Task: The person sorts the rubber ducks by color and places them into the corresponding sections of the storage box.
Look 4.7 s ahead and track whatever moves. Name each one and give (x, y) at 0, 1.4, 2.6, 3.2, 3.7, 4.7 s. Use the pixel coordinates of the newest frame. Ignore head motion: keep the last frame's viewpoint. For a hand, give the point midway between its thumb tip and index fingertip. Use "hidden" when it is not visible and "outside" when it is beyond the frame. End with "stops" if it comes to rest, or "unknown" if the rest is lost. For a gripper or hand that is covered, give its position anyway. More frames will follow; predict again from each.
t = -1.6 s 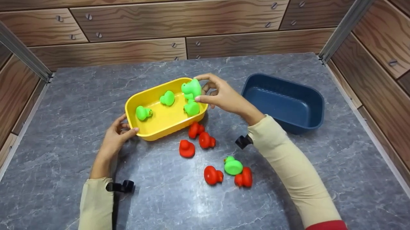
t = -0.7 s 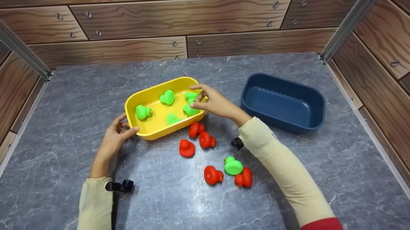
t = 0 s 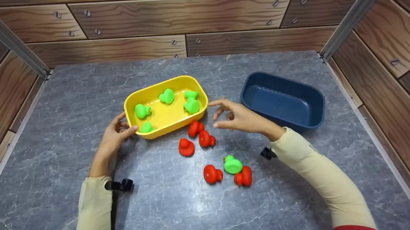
green rubber duck: (233, 165) (232, 164) (233, 162) (232, 151) (229, 131) (209, 97)
right hand: (216, 119) (235, 161) (235, 162) (236, 151) (233, 131) (216, 97)

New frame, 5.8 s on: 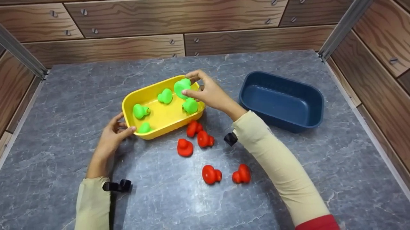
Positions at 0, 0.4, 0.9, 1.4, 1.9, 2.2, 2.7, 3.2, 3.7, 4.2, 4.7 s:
green rubber duck: (183, 88) (176, 94) (174, 95) (171, 117) stops
left hand: (139, 123) (139, 123) (138, 122) (139, 122) (130, 119) (129, 115) (149, 119) (174, 129) (191, 141) (208, 155) (218, 166)
right hand: (191, 89) (184, 95) (182, 97) (183, 94) (199, 87) (219, 86) (263, 93) (289, 104) (300, 108) (310, 112) (312, 112)

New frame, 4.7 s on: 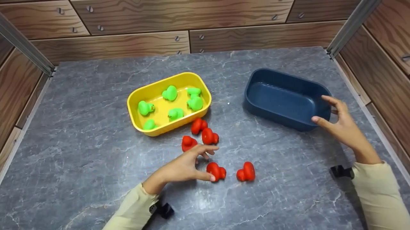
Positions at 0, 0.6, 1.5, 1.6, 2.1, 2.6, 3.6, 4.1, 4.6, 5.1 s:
red rubber duck: (216, 172) (216, 172) (216, 172) (216, 172) (216, 172) (217, 170) (230, 130) (249, 107) (264, 93) (266, 92)
left hand: (222, 164) (223, 172) (221, 175) (221, 175) (222, 175) (221, 172) (231, 134) (246, 112) (261, 97) (263, 97)

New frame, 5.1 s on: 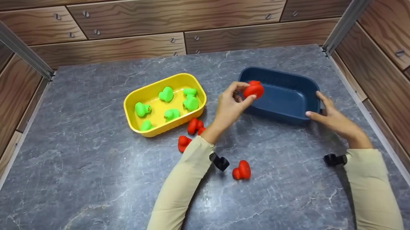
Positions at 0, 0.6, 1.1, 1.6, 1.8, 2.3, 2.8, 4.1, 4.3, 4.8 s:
red rubber duck: (254, 90) (248, 89) (251, 86) (290, 97) stops
left hand: (257, 96) (252, 94) (255, 92) (259, 92) (259, 96) (267, 119) (258, 140) (248, 171) (247, 173) (246, 173)

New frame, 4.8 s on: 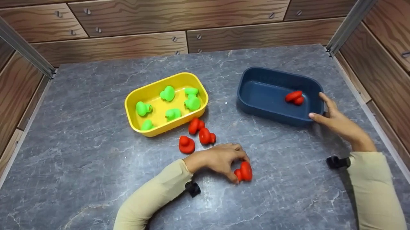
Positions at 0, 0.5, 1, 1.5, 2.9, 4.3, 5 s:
red rubber duck: (244, 172) (245, 169) (251, 157) (265, 125) (264, 84) (259, 99) (259, 99)
left hand: (247, 174) (248, 172) (256, 160) (269, 129) (269, 89) (258, 98) (257, 105)

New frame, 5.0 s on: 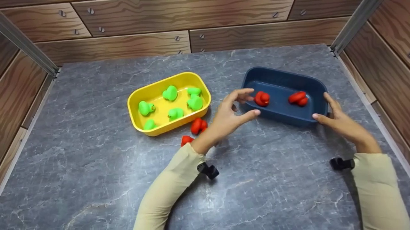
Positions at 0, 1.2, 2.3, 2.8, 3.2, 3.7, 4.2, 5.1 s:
red rubber duck: (186, 141) (186, 141) (186, 141) (189, 145) (189, 145) (190, 146) (197, 149) (204, 129)
left hand: (260, 105) (212, 127) (199, 146) (198, 146) (197, 148) (198, 150) (204, 152) (210, 132)

